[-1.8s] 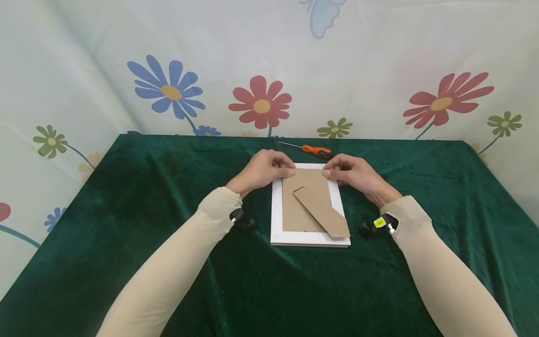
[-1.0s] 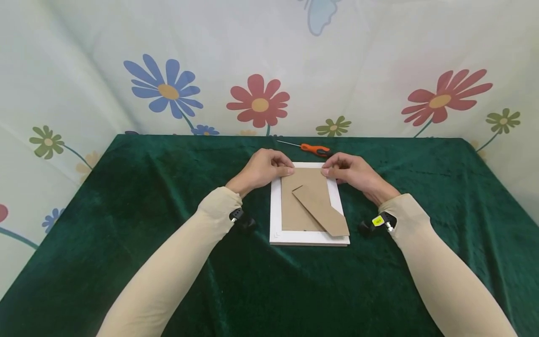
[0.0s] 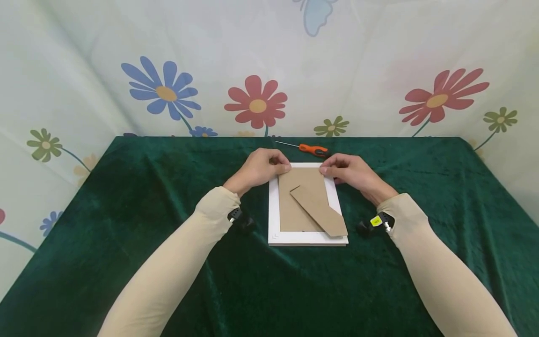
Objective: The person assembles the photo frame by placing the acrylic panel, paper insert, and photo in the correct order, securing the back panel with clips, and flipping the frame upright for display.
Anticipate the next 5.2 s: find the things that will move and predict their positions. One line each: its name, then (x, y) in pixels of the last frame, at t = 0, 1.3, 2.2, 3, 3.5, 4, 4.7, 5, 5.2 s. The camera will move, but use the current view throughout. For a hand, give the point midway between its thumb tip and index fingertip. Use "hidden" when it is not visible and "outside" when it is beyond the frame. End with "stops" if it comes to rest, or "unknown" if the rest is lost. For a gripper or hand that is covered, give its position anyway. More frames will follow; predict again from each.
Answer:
brown cardboard back panel with stand: (303, 198) (305, 196) (306, 197) (315, 197) (314, 198) (309, 201) stops
left hand: (284, 168) (282, 164) (278, 165) (272, 173) stops
right hand: (315, 169) (314, 164) (315, 165) (325, 166) (324, 168) (318, 171) (312, 174) stops

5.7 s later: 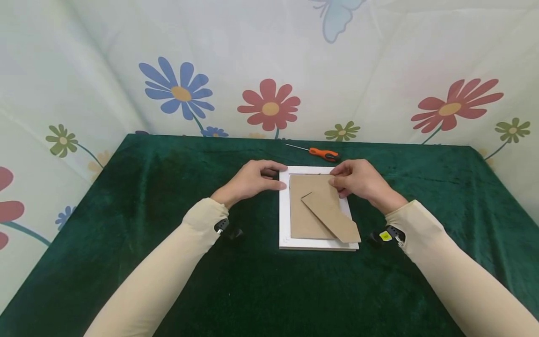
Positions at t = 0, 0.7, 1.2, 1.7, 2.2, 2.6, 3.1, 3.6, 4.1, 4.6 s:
right hand: (323, 178) (323, 174) (322, 176) (324, 171) (322, 174) (321, 178) (321, 177) (322, 179) (326, 199) (327, 206)

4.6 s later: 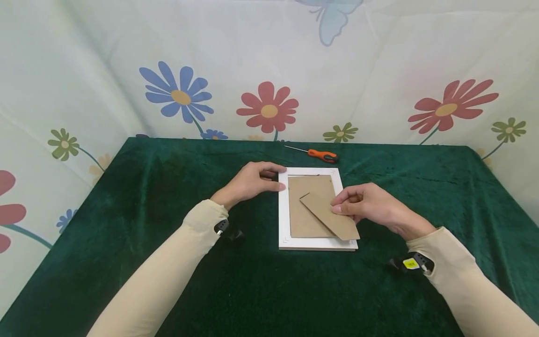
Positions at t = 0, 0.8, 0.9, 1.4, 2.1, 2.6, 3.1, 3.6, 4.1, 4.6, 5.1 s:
right hand: (326, 207) (325, 205) (326, 205) (326, 203) (325, 203) (327, 201) (327, 200) (326, 199) (327, 203) (327, 202) (332, 180)

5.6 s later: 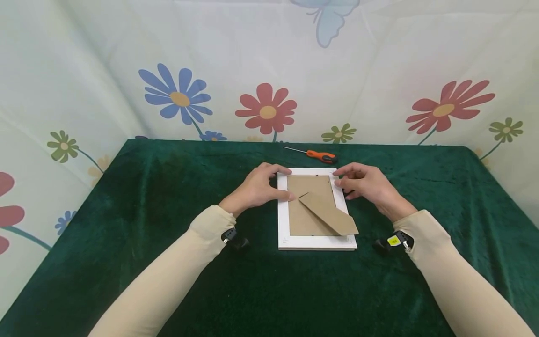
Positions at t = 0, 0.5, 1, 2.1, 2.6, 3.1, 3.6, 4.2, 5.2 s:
orange-handled screwdriver: (312, 154) (312, 154) (312, 154) (311, 154) (318, 153) (329, 150) (336, 155) (344, 168) (363, 174)
right hand: (329, 177) (329, 170) (326, 156) (310, 157) (317, 155) (325, 157) (332, 158) (336, 169) (354, 176)

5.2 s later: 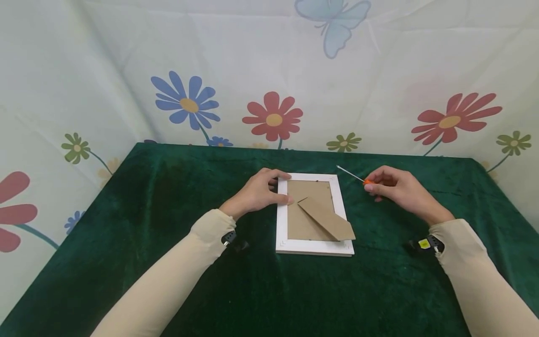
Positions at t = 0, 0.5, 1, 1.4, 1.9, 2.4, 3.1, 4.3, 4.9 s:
orange-handled screwdriver: (367, 183) (367, 194) stops
right hand: (359, 184) (359, 194) (358, 196) stops

